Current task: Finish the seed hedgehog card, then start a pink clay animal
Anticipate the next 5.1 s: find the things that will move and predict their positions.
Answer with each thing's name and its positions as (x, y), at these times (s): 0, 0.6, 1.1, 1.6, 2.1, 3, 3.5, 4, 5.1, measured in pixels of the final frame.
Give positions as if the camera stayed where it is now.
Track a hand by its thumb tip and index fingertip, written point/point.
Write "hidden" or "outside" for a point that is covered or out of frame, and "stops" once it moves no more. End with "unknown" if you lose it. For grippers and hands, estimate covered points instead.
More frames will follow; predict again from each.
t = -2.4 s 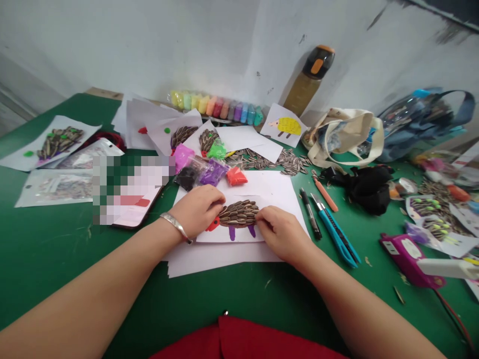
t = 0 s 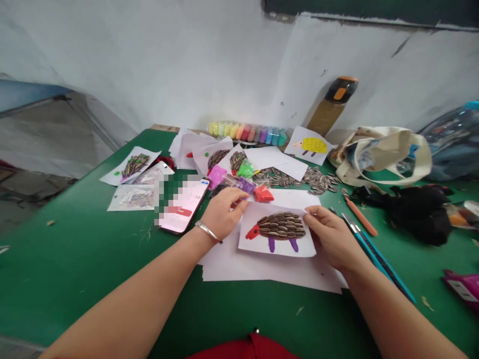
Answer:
seed hedgehog card with red head and purple legs: (277, 229) (274, 225) (275, 222) (274, 225) (273, 222) (270, 224) (271, 223) (266, 217) hidden
left hand: (246, 201)/(249, 198) (261, 209)/(252, 216) (264, 212)/(257, 208) (267, 220)/(257, 218) (265, 223)/(256, 216) (265, 221)/(254, 223) (268, 220)/(257, 223) (259, 208)/(249, 216) unknown
right hand: (303, 214)/(303, 217) (304, 213)/(299, 216) (307, 212)/(302, 213) (304, 212)/(300, 214) (309, 211)/(300, 217) (300, 217)/(300, 227) (295, 223)/(288, 220) (303, 218)/(288, 212) (297, 219)/(287, 212)

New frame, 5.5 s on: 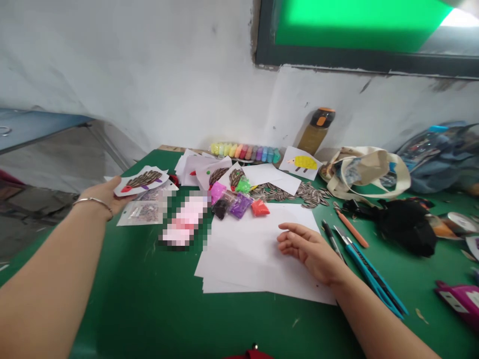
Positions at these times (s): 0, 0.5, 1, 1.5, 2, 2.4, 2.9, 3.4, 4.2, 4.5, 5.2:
bag of black clay: (220, 208) (220, 208) (219, 204) (218, 202) (218, 206) (218, 206) (219, 195) stops
bag of purple clay: (239, 205) (239, 205) (244, 200) (249, 194) (245, 198) (245, 198) (245, 183) (249, 189) (246, 193) stops
bag of red-orange clay: (260, 208) (260, 208) (261, 199) (261, 197) (261, 199) (261, 199) (263, 194) stops
bag of brown clay: (228, 199) (228, 199) (228, 199) (228, 199) (228, 199) (228, 199) (230, 186) (233, 187) stops
left hand: (119, 180)/(123, 178) (225, 227)/(228, 218) (259, 217)/(264, 201) (256, 217)/(264, 200) (254, 296)/(258, 253) (252, 233)/(254, 215) (256, 212)/(255, 199) (252, 219)/(252, 206) (243, 222)/(242, 212) (236, 207)/(237, 207) (230, 199)/(232, 204)
right hand: (288, 233)/(280, 227) (282, 239)/(275, 234) (279, 241)/(273, 236) (278, 246)/(271, 238) (270, 291)/(253, 260) (271, 282)/(258, 266) (269, 291)/(256, 266) (266, 289)/(256, 273) (264, 281)/(259, 277) (240, 285)/(236, 275) (235, 290)/(236, 293)

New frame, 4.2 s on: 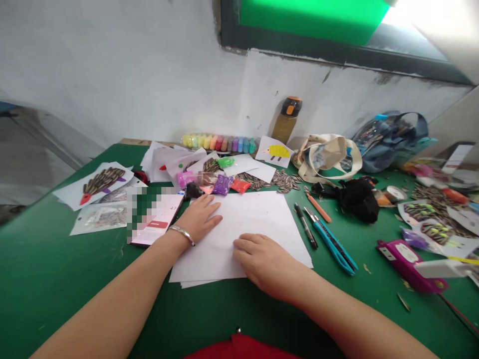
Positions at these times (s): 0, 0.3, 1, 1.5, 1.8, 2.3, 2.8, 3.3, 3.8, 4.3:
blank white paper sheet: (241, 231) (241, 231) (241, 231) (241, 231) (241, 231) (244, 231) (238, 246) (239, 244) (256, 196) (254, 206)
bag of black clay: (193, 190) (193, 190) (193, 190) (193, 190) (193, 190) (195, 202) (194, 206) hidden hidden hidden
left hand: (220, 215)/(220, 206) (212, 200)/(214, 200) (205, 193)/(208, 198) (202, 192)/(206, 197) (202, 193)/(206, 199) (196, 190)/(201, 196) (204, 204)/(205, 204) (219, 201)/(219, 194) (178, 179)/(216, 202) (209, 201)/(208, 205)
right hand: (242, 268)/(238, 265) (219, 277)/(215, 268) (214, 282)/(216, 285) (217, 280)/(219, 282) (216, 281)/(218, 285) (236, 274)/(230, 283) (266, 283)/(255, 293) (264, 289)/(255, 298) (303, 195)/(302, 196) (295, 198)/(282, 200)

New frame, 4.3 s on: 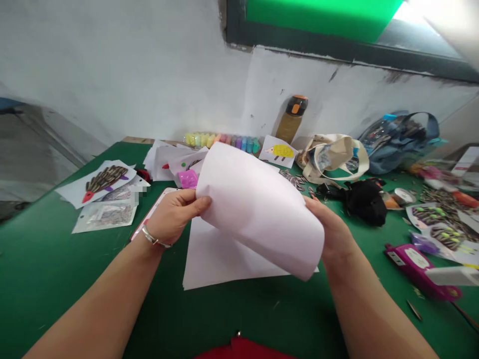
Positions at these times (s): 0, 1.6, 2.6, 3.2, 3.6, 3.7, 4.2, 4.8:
blank white paper sheet: (258, 206) (247, 222) (251, 227) (254, 242) (249, 226) (247, 223) (249, 205) (244, 196)
left hand: (213, 200)/(212, 204) (220, 207)/(218, 207) (204, 186)/(219, 203) (225, 220)/(226, 210) (218, 211)/(218, 195) (218, 206)/(215, 190) (225, 213)/(222, 208) (221, 208)/(216, 205)
right hand: (302, 199)/(288, 201) (281, 207)/(275, 199) (278, 214)/(275, 207) (278, 217)/(276, 215) (284, 199)/(272, 205) (279, 205)/(273, 206) (282, 199)/(277, 203) (276, 205)/(273, 209)

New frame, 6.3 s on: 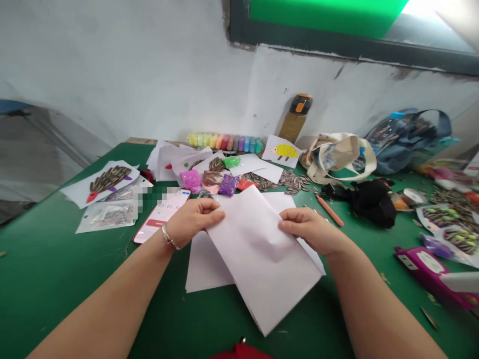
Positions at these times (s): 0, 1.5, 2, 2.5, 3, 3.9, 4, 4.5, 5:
blank white paper sheet: (260, 254) (248, 218) (245, 220) (247, 226) (253, 234) (255, 239) (251, 236) (245, 221) (242, 209)
left hand: (229, 215)/(224, 216) (232, 215)/(224, 220) (228, 214)/(219, 221) (231, 219)/(218, 227) (235, 224)/(221, 232) (236, 227)/(219, 234) (234, 225)/(218, 232) (228, 213)/(217, 220) (222, 206)/(211, 216)
right hand: (279, 224)/(276, 228) (266, 221)/(256, 220) (266, 218)/(258, 220) (271, 211)/(266, 215) (280, 203)/(275, 205) (293, 193)/(292, 207) (290, 195)/(287, 208) (273, 208)/(273, 221) (267, 215)/(267, 229)

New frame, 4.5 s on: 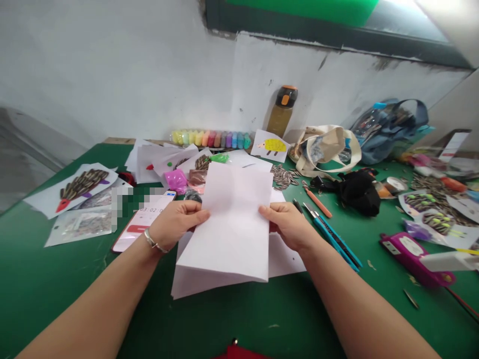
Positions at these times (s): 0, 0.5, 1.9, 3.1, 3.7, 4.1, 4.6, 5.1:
blank white paper sheet: (233, 220) (229, 208) (220, 199) (235, 226) (231, 244) (231, 249) stops
left hand: (214, 214)/(204, 222) (208, 206)/(197, 217) (197, 197)/(195, 206) (214, 224)/(196, 227) (209, 227)/(201, 233) (209, 231)/(198, 235) stops
right hand: (261, 206)/(261, 218) (255, 213)/(256, 227) (246, 235)/(251, 244) (270, 197)/(266, 198) (272, 230)/(282, 239) (270, 230)/(284, 240) (267, 219)/(277, 228) (270, 219)/(275, 227)

